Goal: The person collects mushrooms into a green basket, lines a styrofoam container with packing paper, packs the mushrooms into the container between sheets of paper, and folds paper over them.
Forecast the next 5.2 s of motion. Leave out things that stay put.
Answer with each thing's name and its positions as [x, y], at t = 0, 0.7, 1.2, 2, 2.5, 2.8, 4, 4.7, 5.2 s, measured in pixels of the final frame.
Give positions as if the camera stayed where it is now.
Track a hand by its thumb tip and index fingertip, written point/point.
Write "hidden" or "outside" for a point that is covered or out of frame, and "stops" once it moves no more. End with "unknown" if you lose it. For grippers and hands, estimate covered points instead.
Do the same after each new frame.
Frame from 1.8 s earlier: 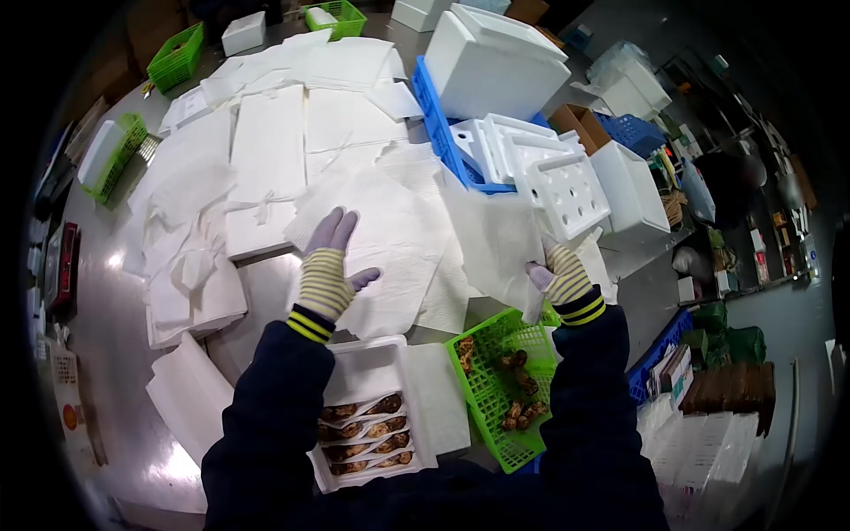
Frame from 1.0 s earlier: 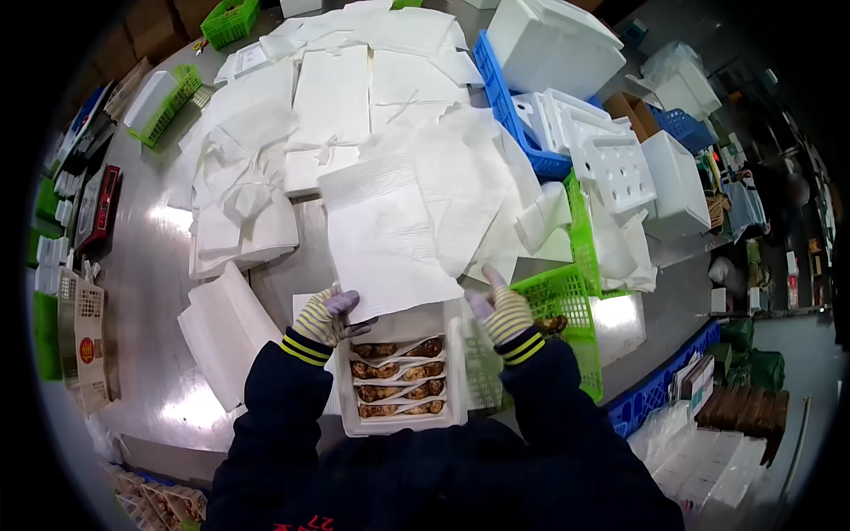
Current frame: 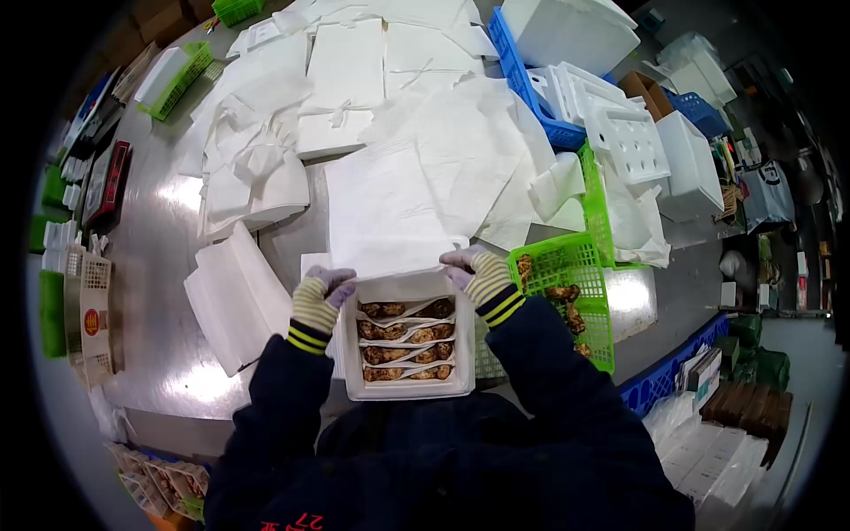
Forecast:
large white paper sheet: [388, 215] [406, 226] [404, 225] [404, 225] [404, 225] [404, 225] [410, 225] [406, 238] [408, 238]
brown mushroom: [523, 269] [523, 269] [523, 269] [440, 264] [411, 286] [410, 293] [423, 290] stops
left hand: [354, 286]/[350, 275] [367, 284]/[362, 287] [376, 300]/[382, 289] [379, 308]/[383, 286] [380, 315]/[379, 298] [380, 315]/[379, 297] [363, 255]/[350, 232] [357, 267]/[334, 249] [390, 279]/[391, 271]
right hand: [451, 273]/[444, 259] [441, 282]/[441, 278] [508, 281]/[505, 266] [432, 283]/[439, 243] [424, 291]/[413, 271] [427, 293]/[414, 280] [448, 273]/[455, 254] [442, 277]/[467, 257] [442, 279]/[468, 260]

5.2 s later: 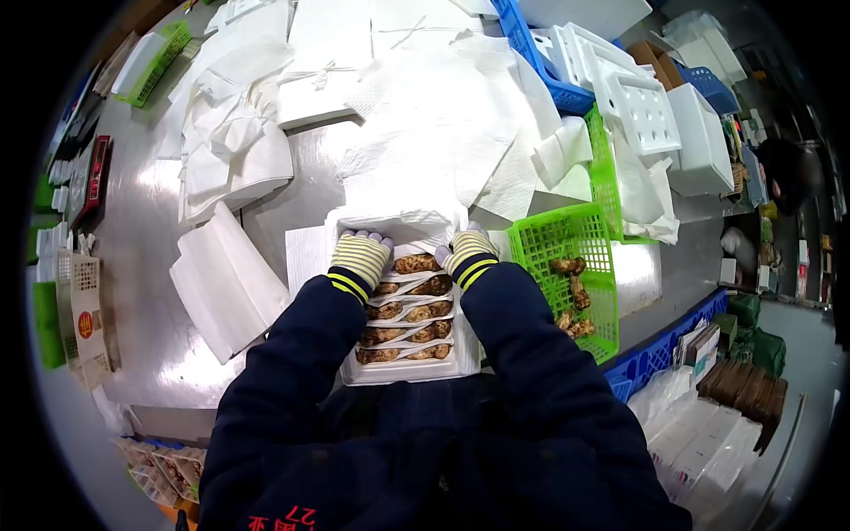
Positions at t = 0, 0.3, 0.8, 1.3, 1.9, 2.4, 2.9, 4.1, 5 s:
brown mushroom: [578, 292] [578, 292] [578, 292] [578, 292] [578, 292] [582, 281] [385, 255] [379, 264] [379, 264]
left hand: [382, 254]/[383, 246] [384, 256]/[384, 248] [387, 262]/[389, 254] [391, 267]/[385, 263] [368, 281]/[372, 270] [362, 293]/[369, 279] [365, 260]/[371, 243] [355, 252]/[343, 224] [363, 255]/[337, 225]
right hand: [438, 253]/[467, 232] [439, 250]/[467, 233] [450, 249]/[460, 226] [406, 270]/[416, 259] [487, 270]/[488, 255] [572, 283]/[584, 272] [395, 244]/[402, 238] [443, 247]/[453, 226] [437, 242]/[460, 223]

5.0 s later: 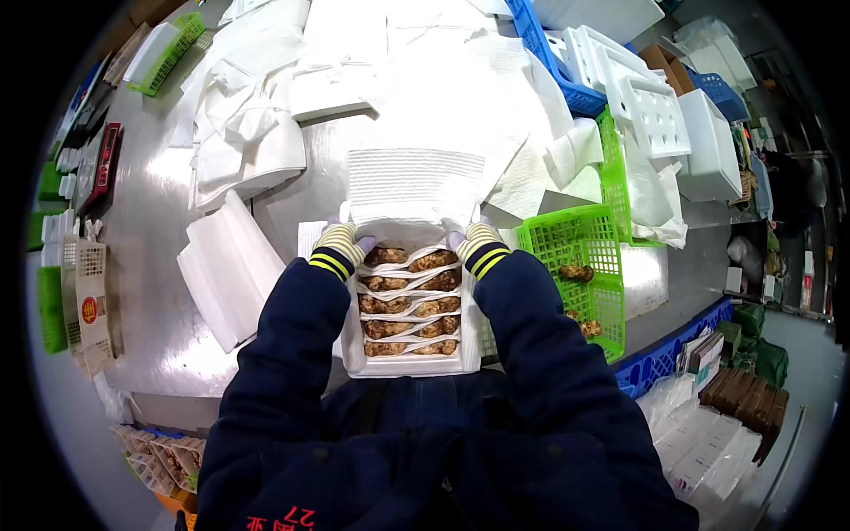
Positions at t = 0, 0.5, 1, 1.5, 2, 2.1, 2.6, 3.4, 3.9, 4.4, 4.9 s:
large white paper sheet: [413, 199] [411, 198] [412, 209] [410, 212] [410, 208] [408, 209] [406, 213] stops
dark-capped brown mushroom: [575, 272] [575, 272] [575, 272] [575, 272] [575, 272] [575, 272] [575, 272] [429, 239] [428, 241] [437, 236] [437, 236]
left hand: [373, 247]/[348, 217] [371, 238]/[346, 225] [368, 242]/[352, 229] [388, 259]/[387, 241] [387, 263]/[392, 247] [388, 264]/[392, 245] [387, 266]/[402, 243] [392, 275]/[401, 254] [391, 276]/[399, 254] [357, 231]/[340, 193] [371, 237]/[353, 215]
right hand: [447, 237]/[471, 219] [441, 239]/[466, 208] [447, 241]/[463, 233] [447, 247]/[463, 236] [432, 263]/[429, 237] [419, 274]/[423, 244] [523, 262]/[526, 242] [447, 239]/[444, 227] [457, 239]/[456, 222] [455, 236]/[458, 219] [446, 225]/[474, 198]

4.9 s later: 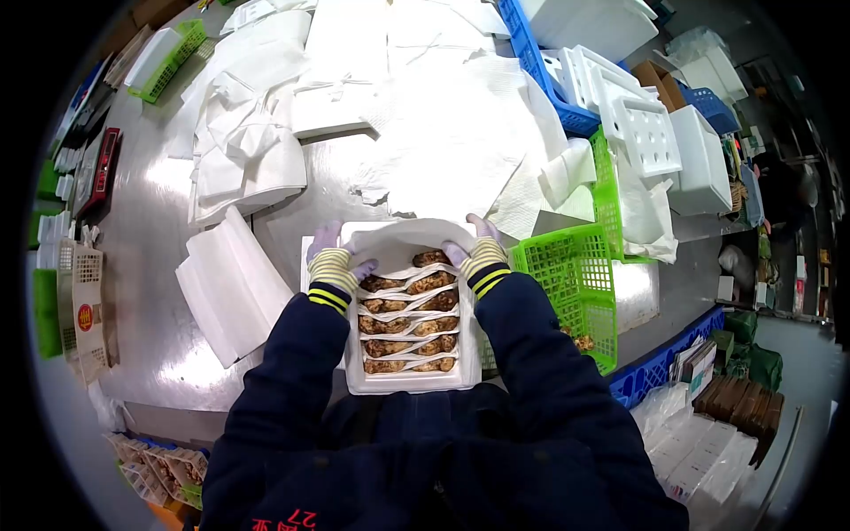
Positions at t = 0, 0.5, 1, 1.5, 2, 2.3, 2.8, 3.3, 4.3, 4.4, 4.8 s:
brown mushroom: [583, 342] [583, 342] [583, 342] [583, 342] [582, 344] [581, 344] [523, 288] [390, 259] stops
left hand: [372, 256]/[354, 235] [371, 260]/[351, 237] [389, 268]/[394, 248] [382, 275]/[381, 257] [379, 279]/[382, 264] [387, 286]/[390, 273] [374, 310]/[383, 289] [373, 285]/[379, 257] [333, 288]/[339, 269] [341, 297]/[348, 277] [368, 317]/[380, 297]
right hand: [446, 246]/[472, 219] [444, 249]/[457, 239] [465, 250]/[480, 228] [421, 270]/[420, 249] [580, 295]/[580, 279] [581, 343]/[591, 327] [527, 298]/[537, 274] [395, 267]/[396, 264] [544, 325]/[543, 312] [505, 309]/[504, 291] [418, 255]/[428, 258]

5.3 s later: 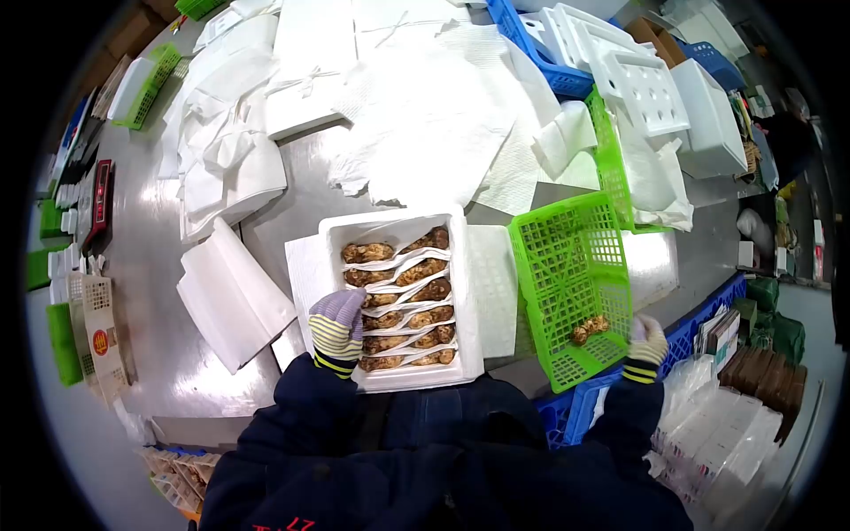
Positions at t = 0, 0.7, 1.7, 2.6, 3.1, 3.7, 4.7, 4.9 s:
small white paper sheet: [563, 138] [563, 138] [586, 124] [421, 163] [399, 182] [377, 218] [390, 203] [390, 203]
left hand: [356, 311]/[364, 294] [370, 281]/[377, 258] [410, 266]/[412, 238] [373, 188]/[377, 182] [304, 165]/[328, 161] [343, 260]/[348, 250] [379, 264]/[384, 241] [416, 265]/[417, 239]
right hand: [636, 320]/[635, 317] [477, 260]/[487, 215] [590, 122]/[596, 126] [484, 152]/[473, 125] [448, 121]/[426, 135] [412, 248]/[411, 243] [529, 241]/[516, 217] [618, 290]/[613, 273]

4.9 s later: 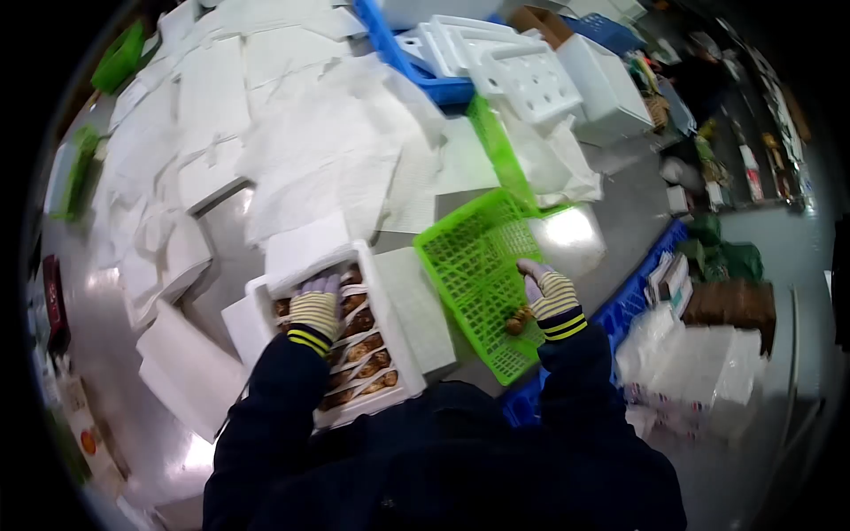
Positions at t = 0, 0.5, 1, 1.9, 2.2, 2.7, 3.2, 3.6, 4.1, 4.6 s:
brown mushroom: [518, 320] [529, 307] [289, 302] [284, 293] [285, 293] [286, 291] [286, 291] [297, 286] [306, 283] [307, 282]
left hand: [339, 303]/[334, 279] [312, 304]/[304, 285] [301, 316]/[285, 302] [300, 322]/[296, 308] [301, 324]/[295, 307] [301, 325]/[296, 307] [300, 325]/[295, 307] [293, 323]/[287, 300] [290, 298]/[280, 284] [292, 296]/[286, 283]
right hand: [530, 277]/[522, 264] [514, 324]/[528, 302] [329, 296]/[304, 285] [305, 297]/[295, 277] [306, 297]/[298, 279] [303, 295]/[297, 280] [305, 296]/[296, 280] [336, 275]/[329, 264] [318, 286]/[326, 267] [316, 286]/[325, 269]

